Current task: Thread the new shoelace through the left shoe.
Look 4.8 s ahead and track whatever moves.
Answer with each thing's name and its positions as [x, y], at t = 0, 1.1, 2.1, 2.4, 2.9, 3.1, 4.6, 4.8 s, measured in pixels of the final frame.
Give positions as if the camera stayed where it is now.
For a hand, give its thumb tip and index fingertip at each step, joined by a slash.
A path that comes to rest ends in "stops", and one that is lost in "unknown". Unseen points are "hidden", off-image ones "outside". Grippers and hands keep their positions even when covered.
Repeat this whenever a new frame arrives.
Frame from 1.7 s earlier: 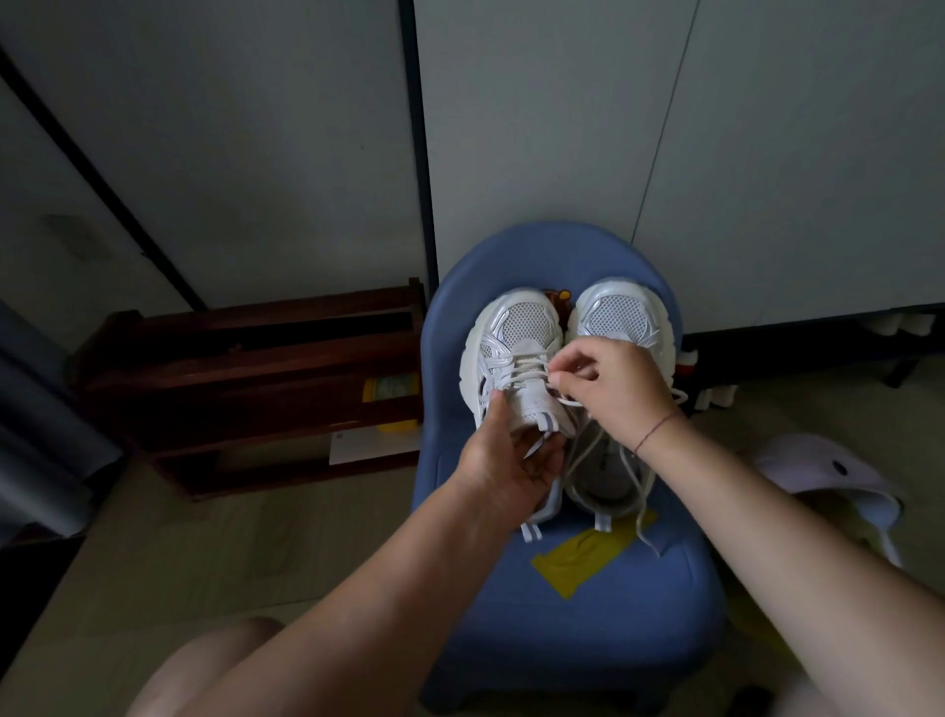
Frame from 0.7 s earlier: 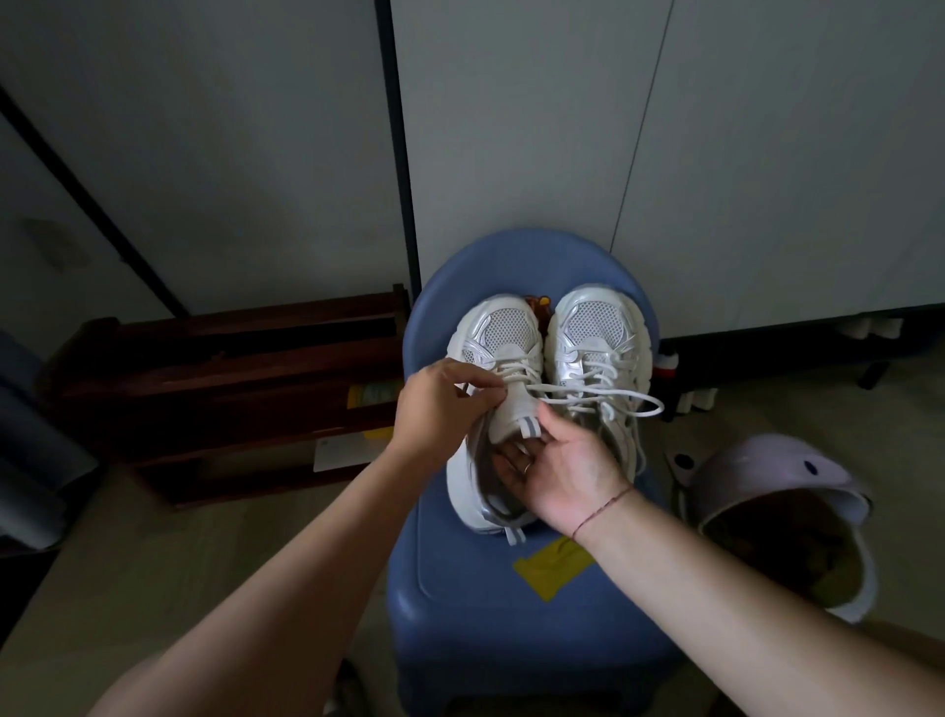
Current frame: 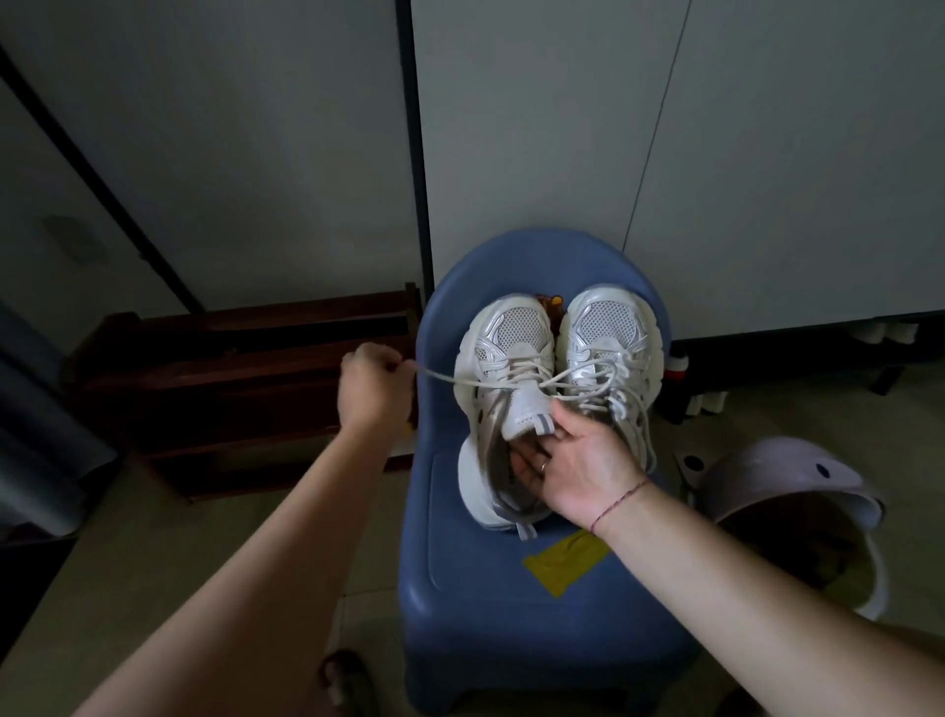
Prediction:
white shoelace: [505, 383] [524, 378] [505, 384] [497, 383] [507, 386] [503, 385] [508, 370] [509, 371]
left hand: [405, 355]/[396, 349] [484, 389]/[483, 366] [438, 385]/[439, 404] [394, 385]/[408, 406] [505, 397]/[499, 418] [496, 383]/[498, 400] [496, 391]/[494, 390] [492, 390]/[490, 392]
right hand: [544, 398]/[521, 407] [542, 398]/[522, 407] [540, 399]/[519, 406] [544, 398]/[516, 409] [511, 405]/[486, 371] [508, 379]/[499, 382] [506, 405]/[507, 403] [505, 405]/[506, 399]

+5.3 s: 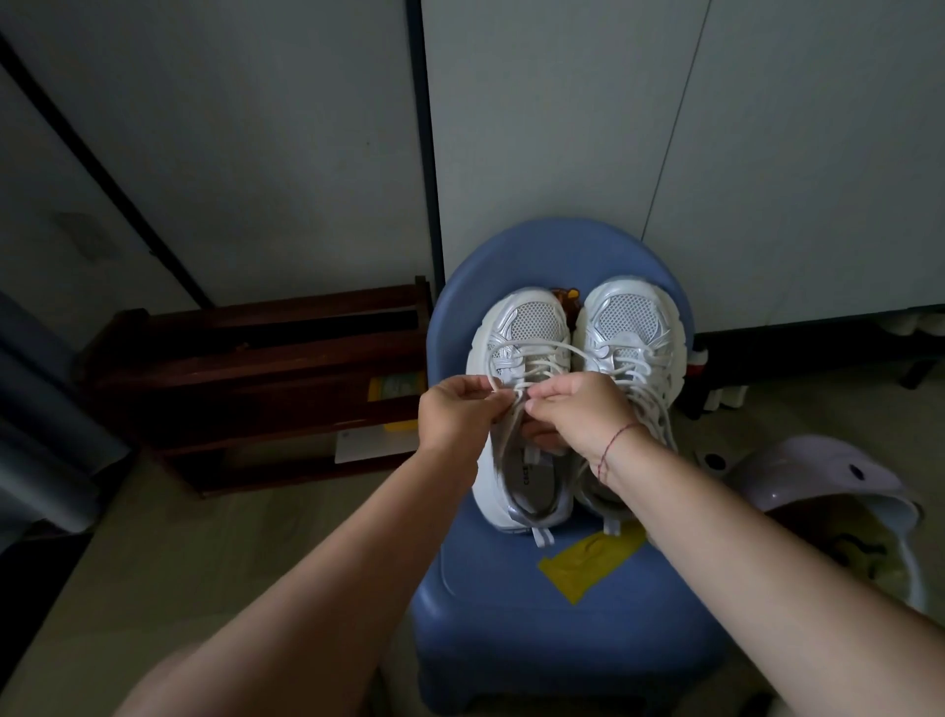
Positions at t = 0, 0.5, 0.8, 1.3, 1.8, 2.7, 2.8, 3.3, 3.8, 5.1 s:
white shoelace: [527, 368] [533, 367] [534, 364] [529, 376] [526, 381] [532, 379] [532, 379] [572, 387] [566, 377] [562, 378]
left hand: [514, 393]/[504, 392] [541, 396]/[509, 402] [513, 390]/[508, 410] [506, 391]/[504, 405] [509, 391]/[509, 403] [511, 392]/[509, 396] [514, 394]/[512, 398] [525, 356]/[538, 375] [561, 396]/[588, 420] [552, 414]/[565, 435]
right hand: [526, 403]/[517, 392] [535, 414]/[508, 415] [524, 408]/[518, 421] [536, 406]/[533, 417] [527, 504]/[518, 515] [534, 391]/[537, 409] [567, 377]/[561, 354] [593, 387]/[590, 412] [617, 338]/[605, 352] [591, 376]/[590, 380]

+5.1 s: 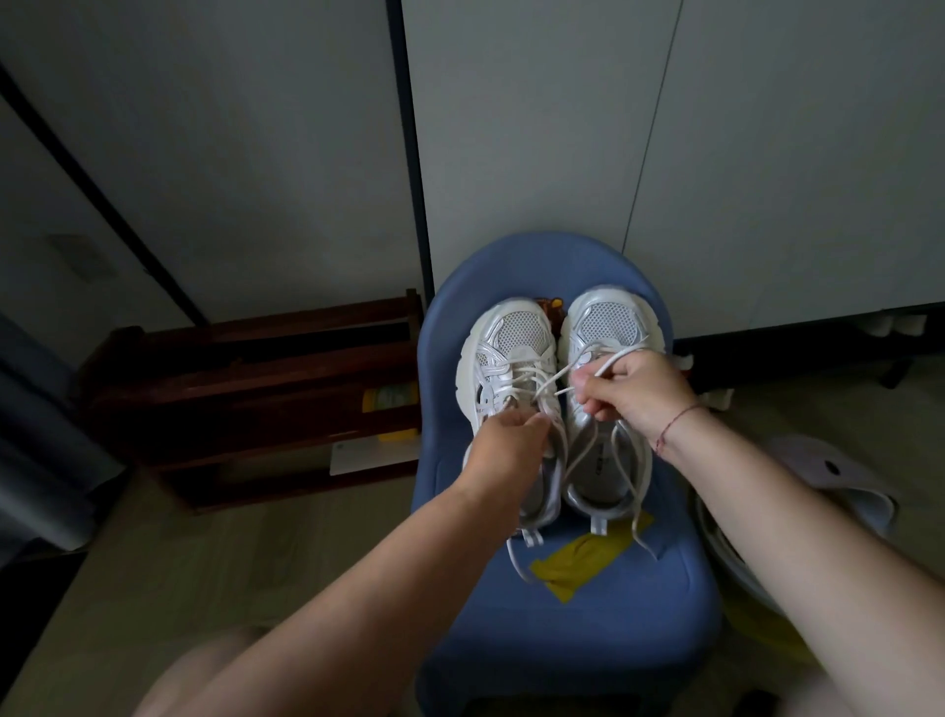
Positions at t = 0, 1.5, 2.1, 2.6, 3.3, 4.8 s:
left hand: [537, 417]/[549, 437] [539, 419]/[559, 418] [552, 412]/[559, 412] [554, 494]/[559, 501] [570, 494]/[579, 512] [563, 479]/[583, 496]
right hand: [574, 380]/[572, 384] [563, 397]/[566, 408] [548, 431]/[555, 410] [556, 429]/[554, 397] [554, 429]/[557, 393] [558, 426]/[551, 401]

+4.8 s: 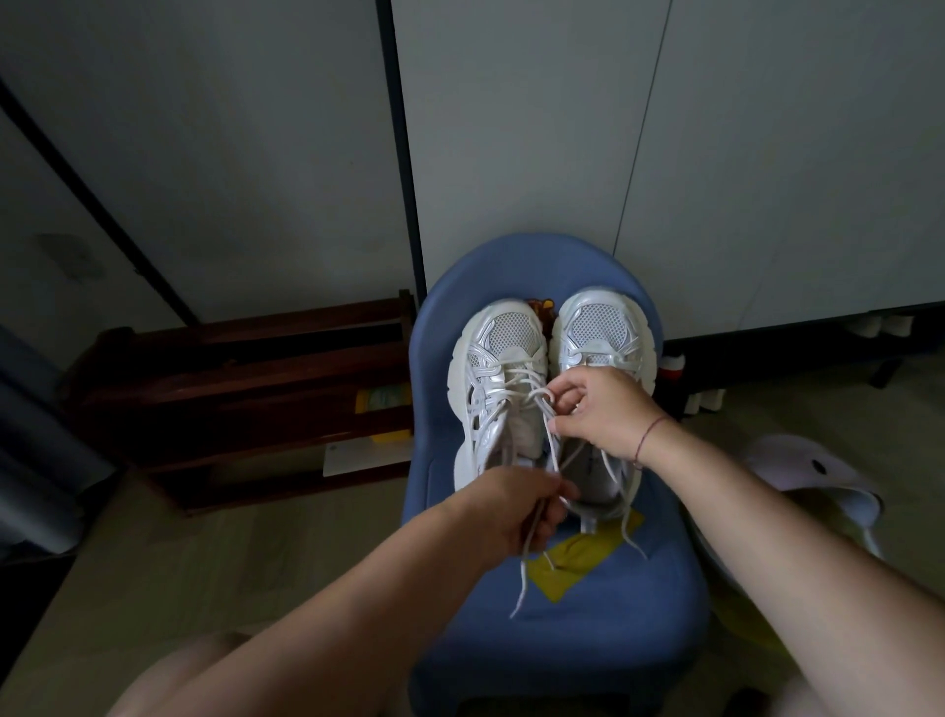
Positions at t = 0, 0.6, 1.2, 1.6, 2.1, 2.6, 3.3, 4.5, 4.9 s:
white shoelace: [537, 399] [529, 400] [534, 413] [535, 408] [510, 380] [513, 380] [515, 381] [522, 396] [516, 380]
left hand: [553, 479]/[572, 497] [544, 460]/[562, 495] [510, 431]/[527, 466] [515, 429]/[535, 463] [475, 389]/[475, 404] [483, 409]/[482, 410] [489, 411]/[491, 413] [494, 406]/[496, 410] [506, 415]/[490, 416]
right hand: [548, 427]/[542, 402] [545, 424]/[556, 421] [559, 384]/[545, 396] [575, 363]/[562, 369] [518, 416]/[502, 411] [521, 419]/[501, 408] [512, 425]/[491, 423] [519, 428]/[496, 424] [508, 429]/[492, 428]

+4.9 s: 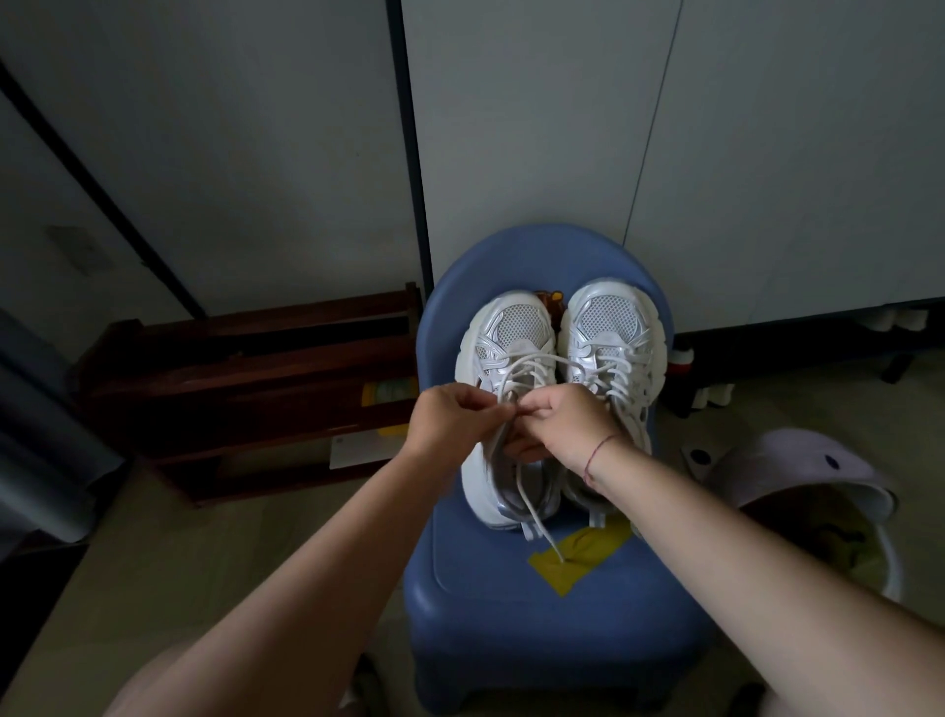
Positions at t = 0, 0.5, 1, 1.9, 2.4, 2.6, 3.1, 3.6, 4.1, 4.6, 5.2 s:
white shoelace: [524, 373] [516, 390] [514, 388] [518, 392] [513, 396] [513, 398] [549, 384] [549, 383] [548, 387] [546, 395] [541, 396]
left hand: [514, 408]/[498, 408] [497, 405]/[491, 413] [498, 405]/[494, 412] [507, 405]/[497, 412] [487, 412]/[495, 437] [492, 411]/[497, 439] [582, 405]/[592, 430] [546, 415]/[557, 429] [548, 414]/[557, 435] [540, 425]/[562, 422] [541, 424]/[558, 421]
right hand: [517, 421]/[501, 421] [541, 489]/[531, 504] [503, 431]/[511, 457] [485, 464]/[490, 483] [517, 479]/[539, 488] [505, 496]/[537, 515] [573, 380]/[574, 393] [562, 388]/[552, 399] [564, 384]/[561, 394] [567, 399]/[562, 395] [567, 398]/[557, 399]

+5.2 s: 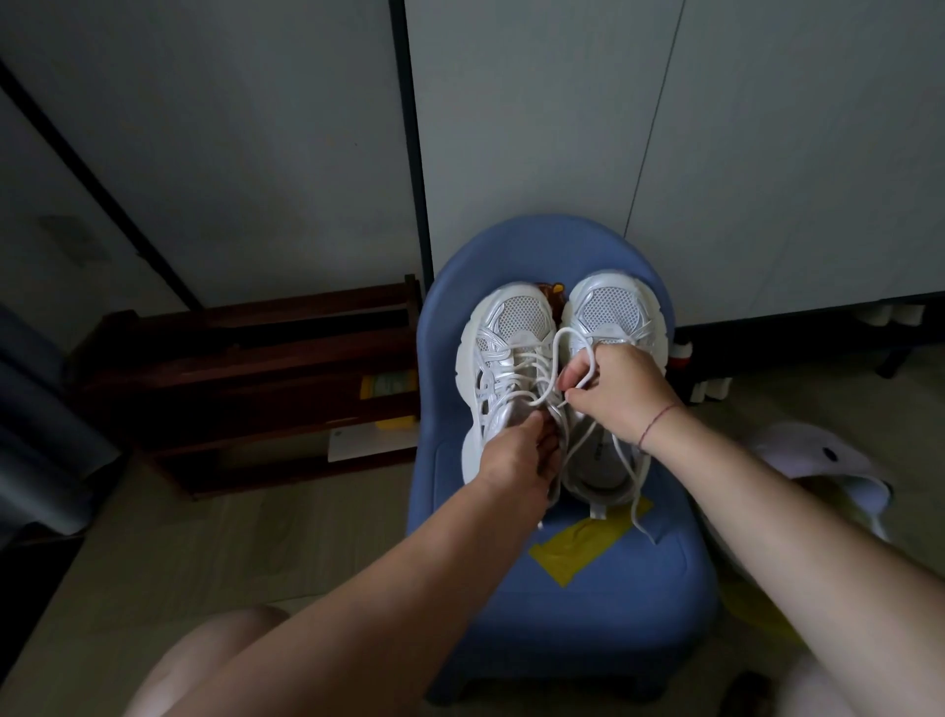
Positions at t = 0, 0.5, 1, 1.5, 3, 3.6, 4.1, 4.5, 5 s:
white shoelace: [543, 387] [542, 386] [544, 389] [544, 396] [533, 381] [528, 383] [471, 390] [504, 387] [519, 389]
left hand: [543, 416]/[560, 413] [550, 407]/[561, 418] [550, 427]/[555, 441] [550, 452]/[557, 462] [525, 361]/[518, 360] [522, 354]/[523, 362] [469, 348]/[470, 366] [489, 356]/[494, 366] [510, 360]/[514, 368]
right hand: [569, 390]/[559, 390] [570, 394]/[572, 385] [553, 428]/[556, 388] [552, 422]/[552, 390] [549, 356]/[547, 355] [531, 362]/[531, 354] [568, 348]/[577, 355] [528, 364]/[541, 363] [529, 354]/[533, 361]

